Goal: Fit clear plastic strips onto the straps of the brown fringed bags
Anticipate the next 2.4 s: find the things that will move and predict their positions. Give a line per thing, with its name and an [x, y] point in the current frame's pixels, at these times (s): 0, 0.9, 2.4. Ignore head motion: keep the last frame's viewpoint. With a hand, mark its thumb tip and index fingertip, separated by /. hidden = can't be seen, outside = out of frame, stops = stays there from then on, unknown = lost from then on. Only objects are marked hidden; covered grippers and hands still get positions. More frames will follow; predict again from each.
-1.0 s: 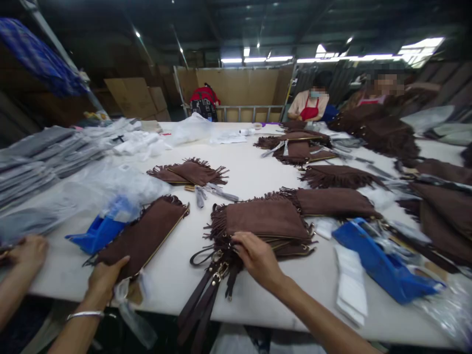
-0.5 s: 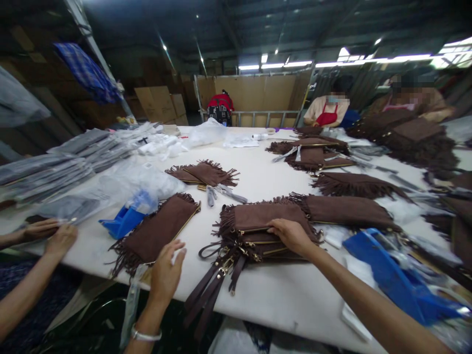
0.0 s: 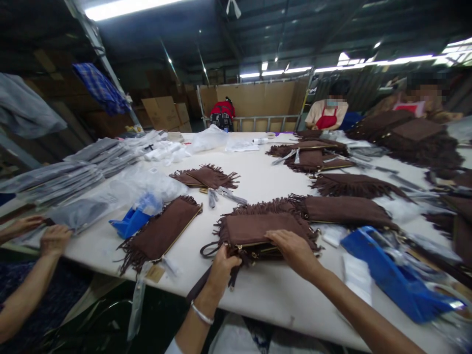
left hand: [242, 256]/[241, 241] [227, 245]/[234, 253] [243, 241]/[238, 251]

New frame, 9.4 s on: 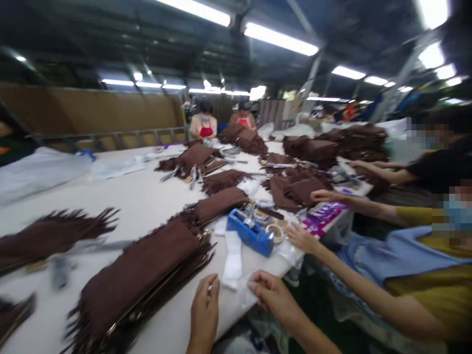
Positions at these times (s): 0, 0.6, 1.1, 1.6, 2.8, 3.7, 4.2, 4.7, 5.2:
clear plastic strip: [246, 293] outside outside outside outside outside outside outside outside
left hand: [218, 281]/[221, 276] [175, 344]/[180, 349] outside outside outside outside outside/[108, 345] [94, 338]/[110, 333] [108, 335]/[115, 344]
right hand: [247, 286]/[251, 293] outside/[194, 346] outside outside/[116, 343] outside [118, 344]/outside [115, 330]/[123, 343] [109, 330]/[113, 340] [113, 335]/[117, 342]

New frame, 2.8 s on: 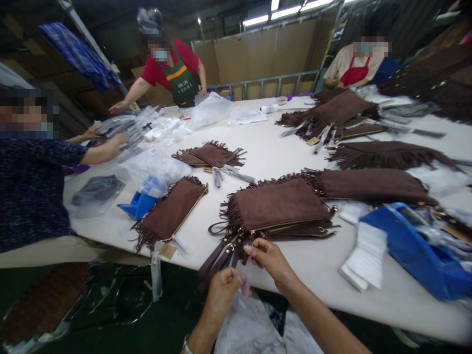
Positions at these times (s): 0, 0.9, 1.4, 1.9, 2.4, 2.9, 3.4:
clear plastic strip: [243, 277] [254, 258] [256, 250] [256, 246] [259, 250] [258, 250] [257, 247]
left hand: [245, 273]/[244, 282] [251, 248]/[256, 250] [250, 244]/[253, 240] [255, 232]/[258, 235] [258, 235]/[259, 243] [256, 235]/[259, 240] [253, 238]/[254, 238]
right hand: [246, 246]/[255, 254] [262, 245]/[263, 256] [262, 235]/[263, 247] [261, 233]/[259, 240] [263, 238]/[261, 243] [262, 243]/[256, 241] [262, 245]/[257, 241]

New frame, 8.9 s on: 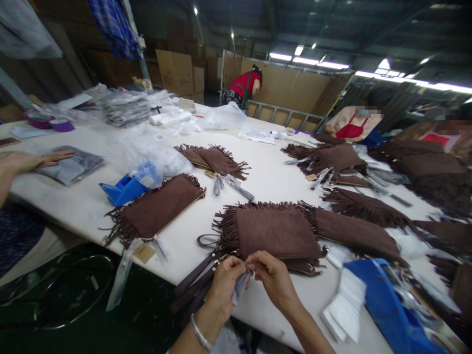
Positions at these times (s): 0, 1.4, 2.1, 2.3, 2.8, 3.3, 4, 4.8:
clear plastic strip: [241, 285] [244, 285] [249, 287] [249, 287] [255, 284] [257, 286] [256, 282] [259, 288]
left hand: [249, 266]/[245, 269] [246, 266]/[246, 269] [252, 268]/[251, 269] [253, 270]/[250, 270] [252, 269]/[248, 269] [253, 269]/[252, 269] [253, 270]/[251, 268] [254, 272]/[264, 275]
right hand: [251, 263]/[248, 269] [254, 267]/[252, 262] [254, 268]/[255, 272] [255, 269]/[251, 272] [254, 276]/[251, 270] [259, 274]/[253, 270] [261, 276]/[257, 273] [258, 283]/[256, 285]

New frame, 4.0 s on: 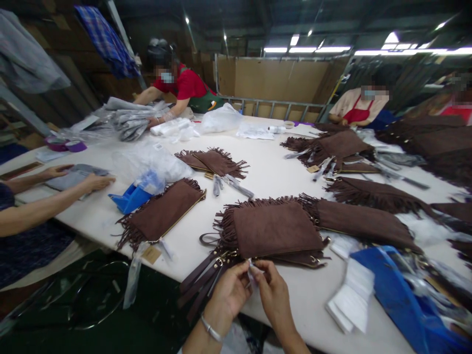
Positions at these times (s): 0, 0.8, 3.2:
left hand: [250, 264]/[248, 262] [250, 266]/[261, 268] [241, 269]/[238, 266]
right hand: [257, 269]/[254, 267] [253, 276]/[253, 278] [257, 247]/[256, 261]

